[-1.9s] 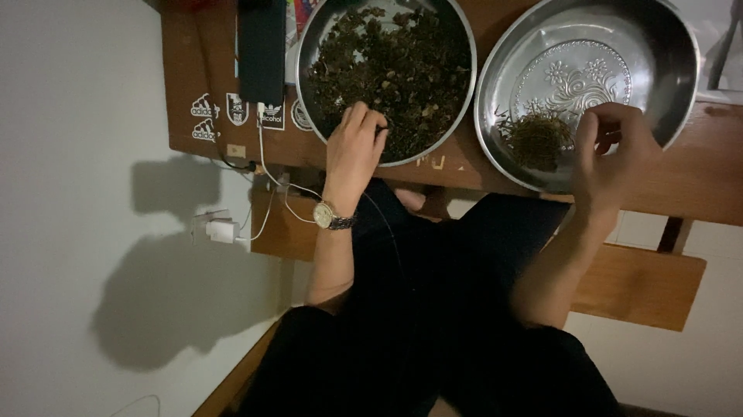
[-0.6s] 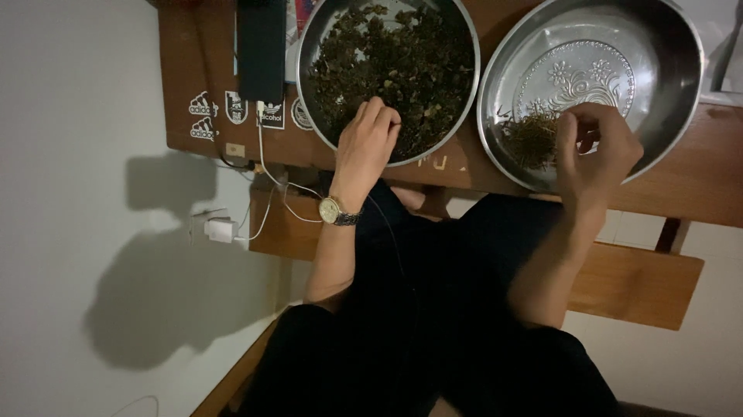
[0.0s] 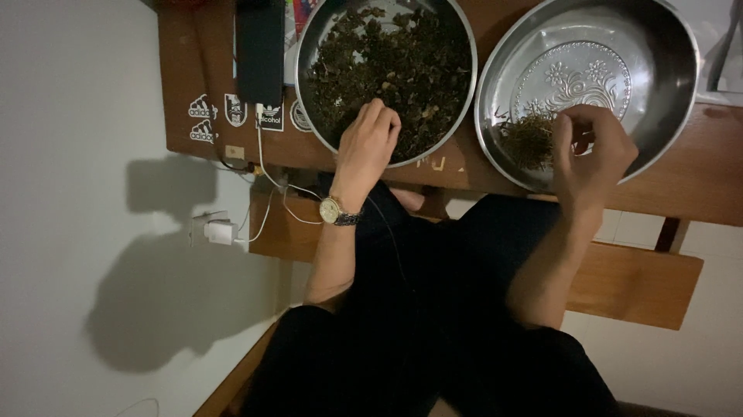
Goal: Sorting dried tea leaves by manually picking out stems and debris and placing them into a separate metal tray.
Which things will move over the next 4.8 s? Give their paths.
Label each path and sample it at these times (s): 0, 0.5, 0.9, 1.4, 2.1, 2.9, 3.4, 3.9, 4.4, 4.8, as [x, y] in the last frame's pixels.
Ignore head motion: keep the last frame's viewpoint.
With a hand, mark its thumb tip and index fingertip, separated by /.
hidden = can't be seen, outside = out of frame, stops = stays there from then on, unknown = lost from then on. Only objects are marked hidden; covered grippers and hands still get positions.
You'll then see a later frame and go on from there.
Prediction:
dried tea stem: hidden [381, 124] [399, 128] [401, 128] [398, 130] [405, 132] [405, 134] [398, 132] [405, 138] [428, 155]
left hand: [394, 123]/[390, 128] [388, 120]/[384, 129] [395, 126]/[394, 133] [395, 127]/[394, 135] [391, 128]/[389, 137] [398, 127]/[395, 137] [400, 128]/[397, 139] [389, 125]/[386, 139] [397, 135]/[399, 144] [422, 153]/[425, 159]
right hand: [567, 114]/[561, 121] [514, 118]/[512, 117] [409, 127]/[412, 120] [405, 129]/[406, 124] [407, 128]/[406, 123] [412, 128]/[414, 126] [410, 131]/[409, 131] [408, 133]/[407, 130] [409, 134]/[410, 130] [433, 155]/[433, 153]

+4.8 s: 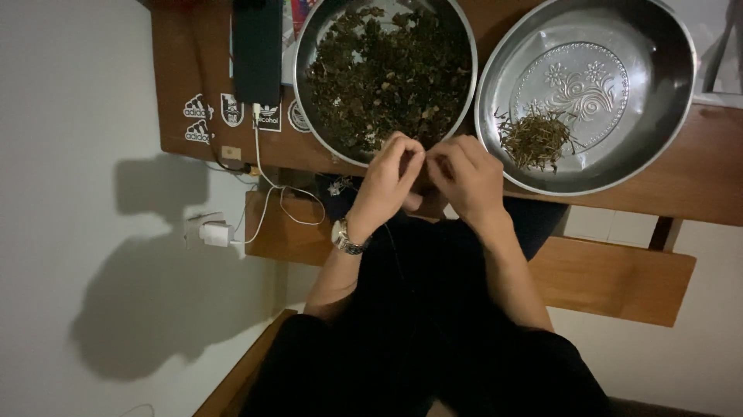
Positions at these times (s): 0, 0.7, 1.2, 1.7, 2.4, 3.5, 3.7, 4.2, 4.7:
dried tea stem: [425, 153] [516, 141] hidden hidden hidden hidden hidden hidden hidden
dried tea stem: hidden hidden hidden hidden hidden [411, 111] [408, 112] [455, 127] hidden
left hand: [419, 151]/[422, 157] [509, 150]/[513, 146] [434, 100]/[424, 109] [420, 101]/[421, 106] [419, 101]/[421, 112] [408, 117]/[407, 107] [405, 117]/[405, 114] [410, 123]/[407, 129] [418, 103]/[412, 101]
right hand: [430, 153]/[430, 151] [517, 144]/[519, 142] [544, 137]/[547, 146] [534, 138]/[544, 148] [524, 139]/[535, 146] [415, 106]/[416, 109] [410, 111]/[413, 109] [455, 131]/[461, 128] [556, 136]/[558, 144]

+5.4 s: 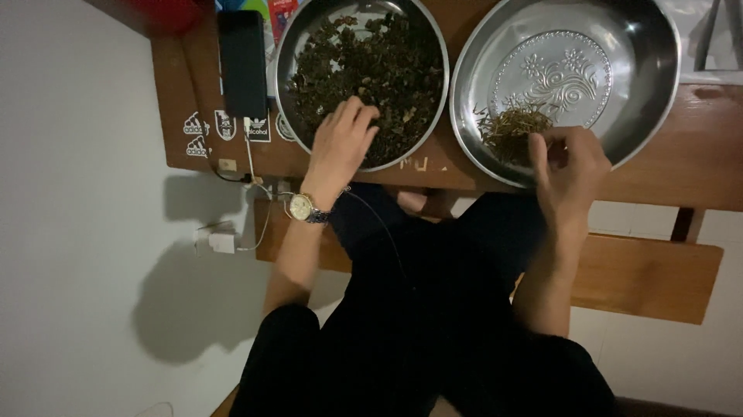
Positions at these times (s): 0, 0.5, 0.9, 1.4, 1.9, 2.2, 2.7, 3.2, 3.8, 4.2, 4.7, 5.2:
dried tea stem: hidden hidden hidden hidden hidden hidden hidden hidden hidden [390, 167] [401, 177] [460, 152]
left hand: [374, 128]/[372, 116] [384, 137]/[384, 120] [355, 130]/[356, 114] [353, 140]/[350, 117] [349, 137]/[350, 131] [348, 135]/[348, 131] [368, 118]/[360, 119] [366, 118]/[360, 116] [356, 143]/[353, 147] [389, 169]/[382, 176] [397, 182]/[391, 179] [392, 134]/[386, 136]
right hand: [537, 131]/[543, 144] [528, 133]/[534, 144] [524, 132]/[530, 144] [520, 133]/[528, 147] [518, 133]/[525, 146] [515, 135]/[522, 146] [516, 132]/[520, 142] [513, 131]/[519, 140] [433, 154]/[438, 153] [412, 168]/[417, 161] [404, 175]/[409, 173] [462, 154]/[466, 153]

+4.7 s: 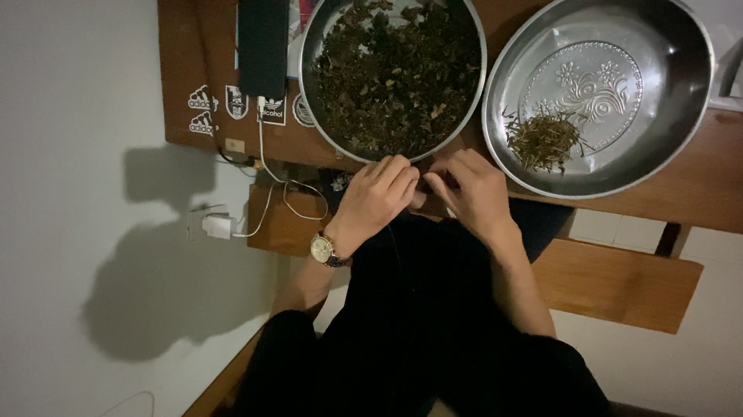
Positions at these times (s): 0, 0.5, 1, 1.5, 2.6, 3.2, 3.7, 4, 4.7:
dried tea stem: [423, 174] [483, 153] hidden hidden hidden hidden hidden hidden hidden
dried tea stem: hidden hidden hidden hidden hidden hidden [397, 89] [407, 101] [429, 145]
left hand: [418, 178]/[412, 175] [417, 129]/[411, 130] [416, 105]/[408, 110] [404, 116]/[422, 105] [387, 123]/[417, 96] [397, 111]/[413, 99] [396, 87]/[395, 98] [402, 104]/[403, 101] [421, 143]/[424, 143]
right hand: [427, 172]/[431, 170] [485, 155]/[490, 155] [546, 141]/[551, 140] [540, 139]/[542, 141] [523, 131]/[530, 125] [520, 128]/[525, 127] [511, 131]/[514, 129] [450, 122]/[457, 118] [435, 145]/[437, 140]

